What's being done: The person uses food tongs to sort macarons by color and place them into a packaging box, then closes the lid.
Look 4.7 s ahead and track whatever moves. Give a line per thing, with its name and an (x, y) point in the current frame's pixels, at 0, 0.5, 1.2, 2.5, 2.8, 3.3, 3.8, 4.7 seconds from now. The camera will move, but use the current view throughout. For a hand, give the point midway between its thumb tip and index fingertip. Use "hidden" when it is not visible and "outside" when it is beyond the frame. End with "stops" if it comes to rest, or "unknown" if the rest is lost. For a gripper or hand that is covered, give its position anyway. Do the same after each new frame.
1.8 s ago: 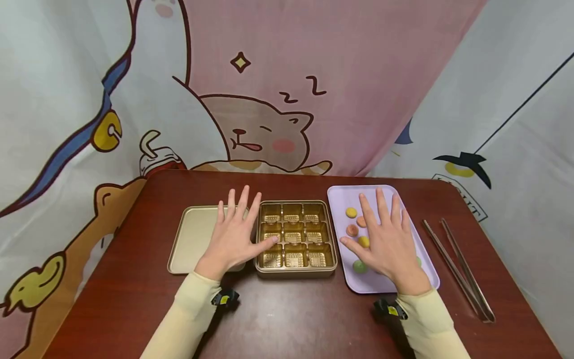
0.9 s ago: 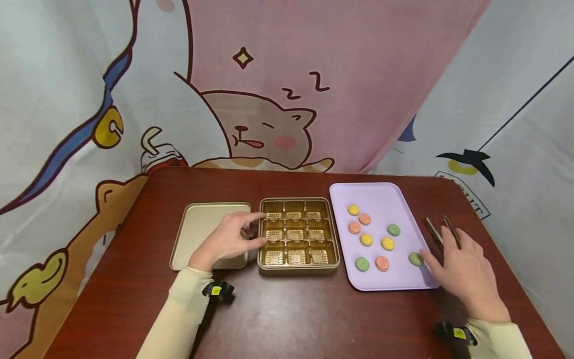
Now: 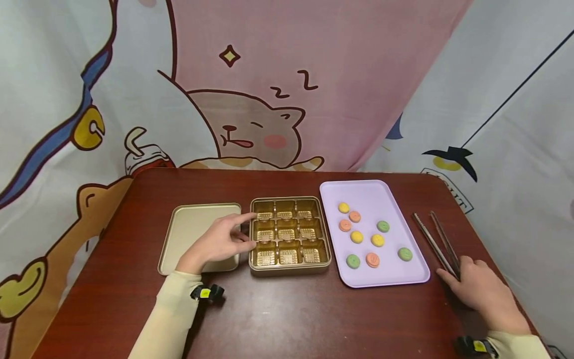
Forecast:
metal food tongs: (450, 259) (450, 262) (458, 260) (412, 269) (410, 267) (409, 269) (406, 265) (341, 270)
green macaron: (383, 226) (383, 226) (383, 226) (383, 226) (383, 227) (384, 227) (386, 219) (350, 215)
right hand: (461, 275) (463, 274) (476, 267) (436, 268) (435, 267) (436, 268) (440, 266) (408, 262)

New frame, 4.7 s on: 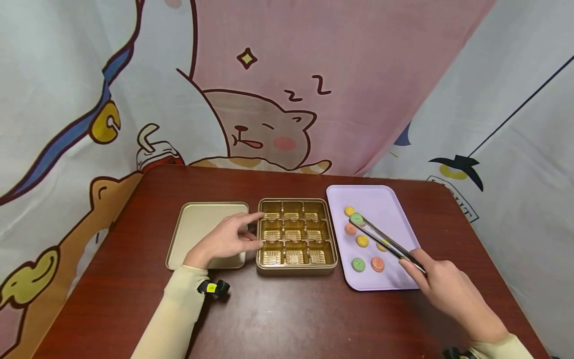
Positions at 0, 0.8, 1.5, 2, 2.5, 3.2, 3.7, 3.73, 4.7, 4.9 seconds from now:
metal food tongs: (396, 249) (341, 260) (320, 266) (320, 264) (341, 263) (390, 271) (400, 281) (400, 282) (400, 290) (400, 289)
green macaron: (357, 218) (299, 239) (275, 252) (269, 251) stops
right hand: (414, 267) (363, 276) (341, 279) (344, 277) (364, 278) (409, 286) (420, 301) (421, 302) (420, 309) (420, 310)

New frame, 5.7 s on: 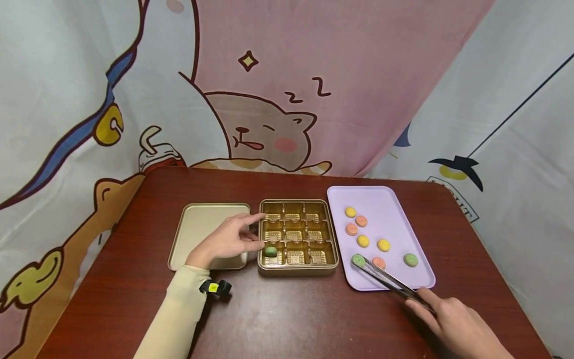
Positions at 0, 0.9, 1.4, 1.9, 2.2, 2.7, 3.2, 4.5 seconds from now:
metal food tongs: (401, 288) (386, 265) (355, 254) (329, 248) (320, 247) (316, 245) (326, 244) (416, 261)
green macaron: (358, 260) (344, 237) (314, 231) (287, 230) (278, 231) (273, 236) stops
right hand: (418, 307) (405, 284) (376, 272) (350, 262) (341, 258) (337, 256) (347, 257) (432, 274)

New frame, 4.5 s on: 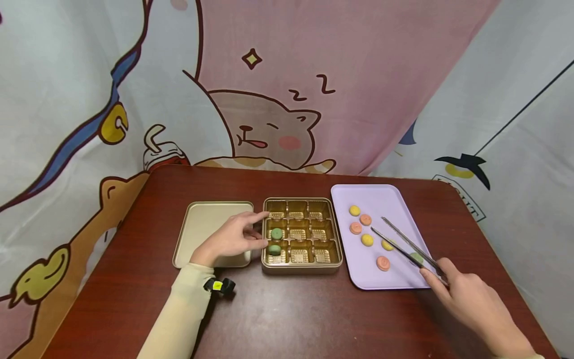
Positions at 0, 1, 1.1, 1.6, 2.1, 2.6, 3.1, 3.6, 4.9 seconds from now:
metal food tongs: (422, 260) (455, 286) (456, 287) (457, 291) (457, 292) (456, 291) (454, 288) (451, 284) (366, 239)
green macaron: (416, 257) (416, 257) (416, 257) (416, 257) (416, 260) (416, 259) (413, 254) (410, 249) (326, 215)
right hand: (437, 273) (473, 309) (474, 311) (476, 316) (475, 318) (473, 318) (470, 312) (467, 307) (384, 256)

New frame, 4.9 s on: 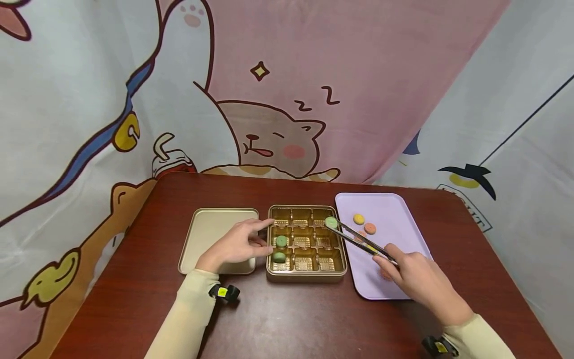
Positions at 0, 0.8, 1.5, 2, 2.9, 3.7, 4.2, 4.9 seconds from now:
metal food tongs: (370, 246) (323, 232) (324, 229) (338, 229) (383, 229) (394, 239) stops
green macaron: (331, 222) (285, 215) (281, 224) stops
right hand: (389, 264) (344, 243) (345, 241) (360, 244) (400, 245) (408, 254) stops

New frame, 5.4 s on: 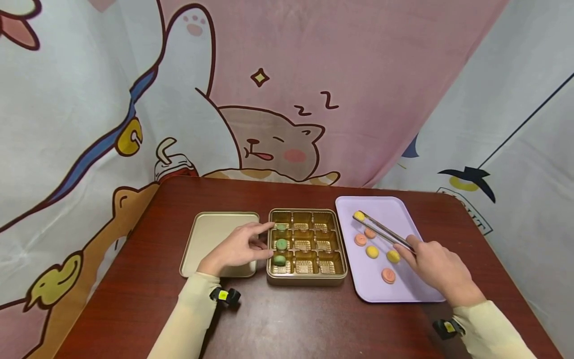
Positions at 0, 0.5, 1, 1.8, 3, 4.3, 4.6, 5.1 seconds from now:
metal food tongs: (396, 237) (391, 236) (381, 242) (356, 264) (355, 271) (400, 265) (406, 271) (415, 274)
yellow macaron: (359, 215) (353, 213) (343, 219) (313, 246) (305, 268) stops
right hand: (409, 255) (407, 252) (399, 258) (379, 278) (380, 286) (421, 283) (426, 287) (430, 288)

